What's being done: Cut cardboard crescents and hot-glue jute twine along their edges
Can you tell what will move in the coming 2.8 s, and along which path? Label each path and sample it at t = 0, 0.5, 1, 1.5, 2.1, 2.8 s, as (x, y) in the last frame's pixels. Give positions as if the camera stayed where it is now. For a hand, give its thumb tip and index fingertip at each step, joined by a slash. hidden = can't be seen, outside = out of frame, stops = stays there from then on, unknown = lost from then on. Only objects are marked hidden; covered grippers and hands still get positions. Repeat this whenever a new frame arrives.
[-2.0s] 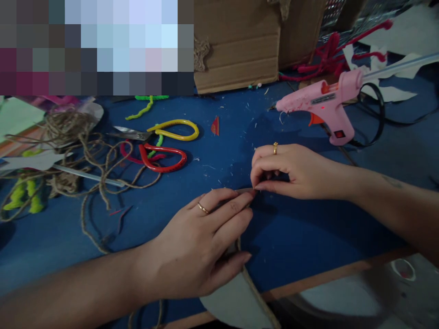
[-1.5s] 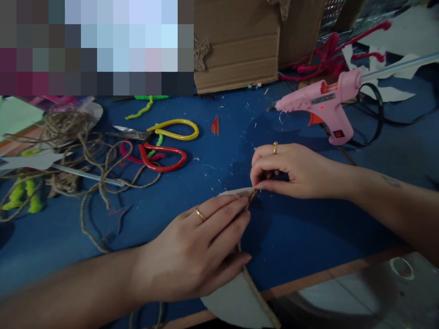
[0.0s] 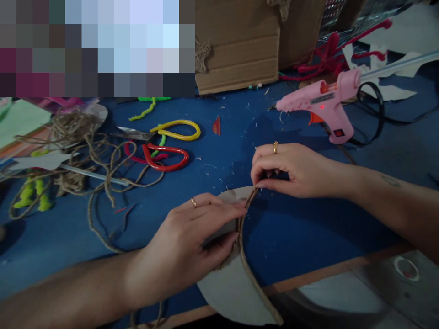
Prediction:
cardboard crescent: (226, 276) (229, 279) (230, 282) (233, 286) (232, 285) (234, 289)
left hand: (233, 227)/(250, 214) (233, 240)/(248, 224) (230, 239)/(248, 224) (243, 249)/(252, 224) stops
right hand: (260, 184)/(260, 187) (260, 185)/(259, 187) (260, 185)/(259, 187) (260, 183)/(259, 187) (260, 186)/(260, 186) (235, 184)/(233, 188)

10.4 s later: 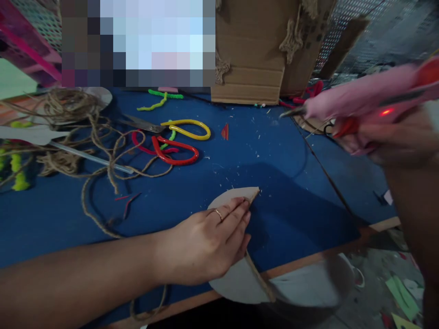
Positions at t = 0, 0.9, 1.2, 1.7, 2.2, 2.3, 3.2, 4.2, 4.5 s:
pink hot glue gun: (374, 99) (305, 142) stops
right hand: (352, 133)/(345, 129) (316, 176)/(324, 183) (250, 183)/(244, 186) (254, 182)/(248, 183) (255, 183)/(253, 187) (256, 184)/(255, 187) (261, 186)/(258, 189) (272, 186)/(262, 190) (271, 186)/(262, 188)

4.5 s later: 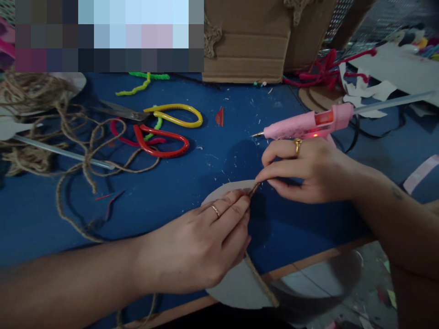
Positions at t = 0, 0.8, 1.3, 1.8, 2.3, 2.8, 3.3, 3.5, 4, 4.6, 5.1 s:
jute twine strand: (252, 191) (252, 192) (251, 192) (251, 191) (252, 191) (251, 192) (249, 194) (250, 195) (248, 196) (246, 201) (246, 200)
left hand: (247, 239)/(254, 216) (245, 240)/(254, 217) (245, 239)/(254, 216) (245, 239)/(254, 216) (246, 239)/(253, 216) (246, 241)/(253, 216) (245, 239)/(252, 217) (246, 240)/(251, 218) (246, 240)/(249, 219) stops
right hand: (273, 178)/(262, 181) (268, 186)/(262, 181) (267, 185)/(261, 183) (266, 183)/(263, 185) (269, 183)/(263, 181) (266, 190)/(257, 187) (262, 192)/(260, 192) (263, 193)/(261, 194) (259, 196)/(255, 195) stops

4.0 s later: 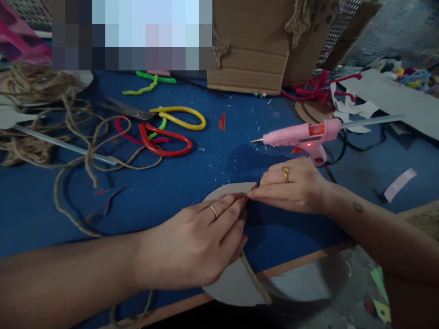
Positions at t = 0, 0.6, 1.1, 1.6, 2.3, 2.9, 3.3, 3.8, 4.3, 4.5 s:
jute twine strand: (246, 197) (244, 201) (245, 201) (244, 201) (244, 201) (245, 201) (244, 203) (243, 204) (238, 207) (238, 206)
left hand: (243, 238)/(247, 219) (243, 240)/(247, 225) (244, 239)/(247, 222) (245, 238)/(250, 222) (244, 226)/(249, 223) (242, 233)/(248, 224) (242, 234)/(248, 223) (242, 232)/(247, 225) (222, 231)/(226, 226) (226, 233)/(225, 226)

